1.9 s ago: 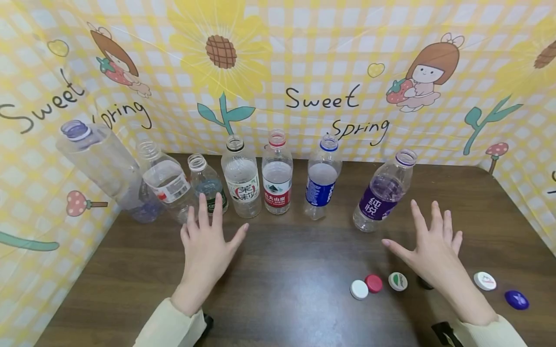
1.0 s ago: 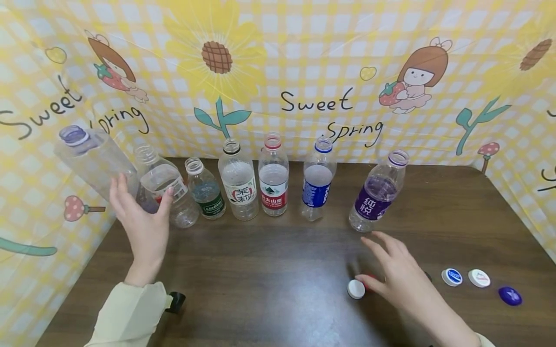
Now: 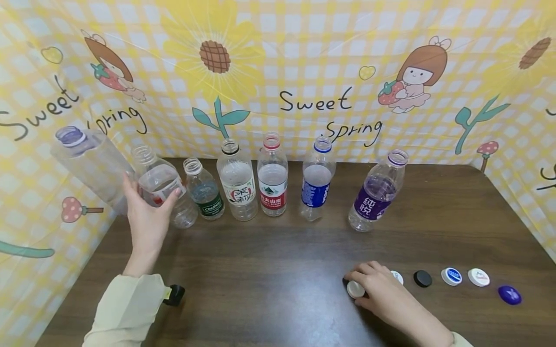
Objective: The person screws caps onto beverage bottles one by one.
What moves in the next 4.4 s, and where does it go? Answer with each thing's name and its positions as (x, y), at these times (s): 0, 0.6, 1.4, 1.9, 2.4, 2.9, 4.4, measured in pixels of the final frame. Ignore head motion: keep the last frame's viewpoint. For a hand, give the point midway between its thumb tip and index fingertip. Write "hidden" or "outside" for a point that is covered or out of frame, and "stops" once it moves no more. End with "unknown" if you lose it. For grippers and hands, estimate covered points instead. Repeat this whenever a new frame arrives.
clear bottle with white and red barcode label: (162, 185) (164, 186) (197, 197) (267, 209) (297, 206) (304, 207) (305, 209)
plain white bottle cap: (354, 288) (355, 287) (352, 236) (341, 196) (321, 170) (312, 172) (310, 175)
left hand: (145, 180) (151, 182) (189, 195) (256, 206) (283, 201) (293, 203) (297, 207)
right hand: (340, 287) (340, 286) (336, 235) (325, 195) (305, 169) (300, 170) (296, 178)

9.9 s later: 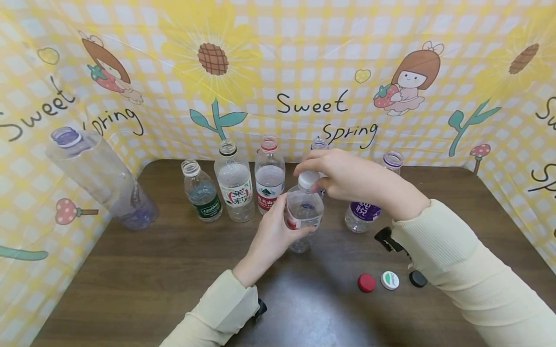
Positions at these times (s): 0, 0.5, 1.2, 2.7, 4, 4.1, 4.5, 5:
clear bottle with white and red barcode label: (304, 211) (305, 212) (302, 212) (169, 208) (160, 183) stops
plain white bottle cap: (308, 179) (310, 179) (308, 179) (146, 175) (137, 149) stops
left hand: (295, 209) (296, 210) (294, 209) (160, 209) (149, 183) (149, 182) (144, 183) (138, 186)
right hand: (295, 182) (296, 182) (304, 178) (377, 272) (372, 277) stops

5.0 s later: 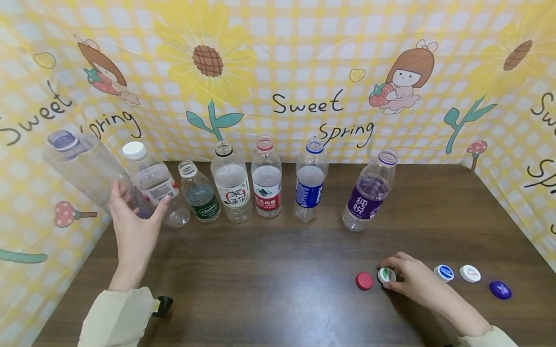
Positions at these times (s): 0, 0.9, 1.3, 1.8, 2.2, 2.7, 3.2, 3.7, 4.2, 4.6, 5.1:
small bottle with dark green label: (200, 192) (200, 192) (200, 192) (200, 193) (202, 194) (202, 196) (197, 209) (232, 226) (284, 245) (310, 249) (315, 250)
white bottle cap with green logo: (387, 277) (387, 276) (383, 277) (381, 279) (380, 278) (380, 278) (379, 268) (373, 253) (348, 232) (339, 226) (330, 226)
left hand: (136, 188) (175, 178) (179, 176) (182, 178) (186, 182) (186, 186) (182, 199) (219, 212) (278, 230) (304, 238) (310, 242)
right hand: (369, 276) (370, 275) (367, 277) (364, 279) (364, 278) (364, 278) (365, 267) (355, 252) (332, 231) (322, 225) (314, 223)

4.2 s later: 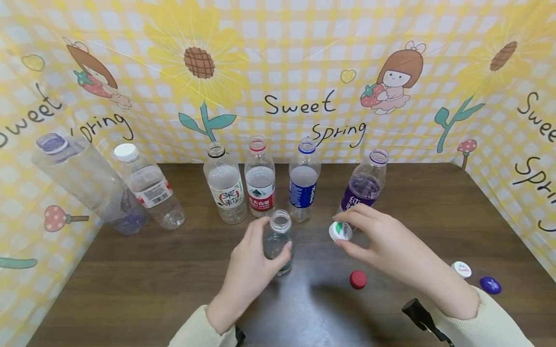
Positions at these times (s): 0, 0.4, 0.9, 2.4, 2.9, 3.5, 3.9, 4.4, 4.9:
small bottle with dark green label: (278, 245) (303, 249) (308, 250) stops
white bottle cap with green logo: (340, 231) (331, 225) (323, 225) (314, 231) stops
left hand: (271, 230) (297, 238) (303, 242) stops
right hand: (324, 231) (315, 225) (307, 223) (298, 233) (303, 230) stops

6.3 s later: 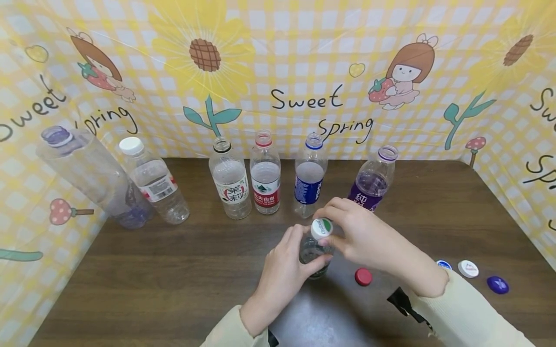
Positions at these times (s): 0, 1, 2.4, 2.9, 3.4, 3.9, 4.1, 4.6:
small bottle with dark green label: (315, 250) (316, 250) (318, 250) (317, 250) (318, 250) (299, 245) (278, 235) (215, 207)
white bottle cap with green logo: (321, 228) (322, 230) (325, 229) (325, 229) (324, 228) (303, 220) (279, 208) (203, 180)
left hand: (312, 245) (311, 247) (313, 245) (314, 245) (314, 242) (294, 233) (272, 221) (203, 195)
right hand: (309, 230) (308, 234) (313, 233) (312, 232) (315, 230) (355, 237) (377, 243) (401, 262)

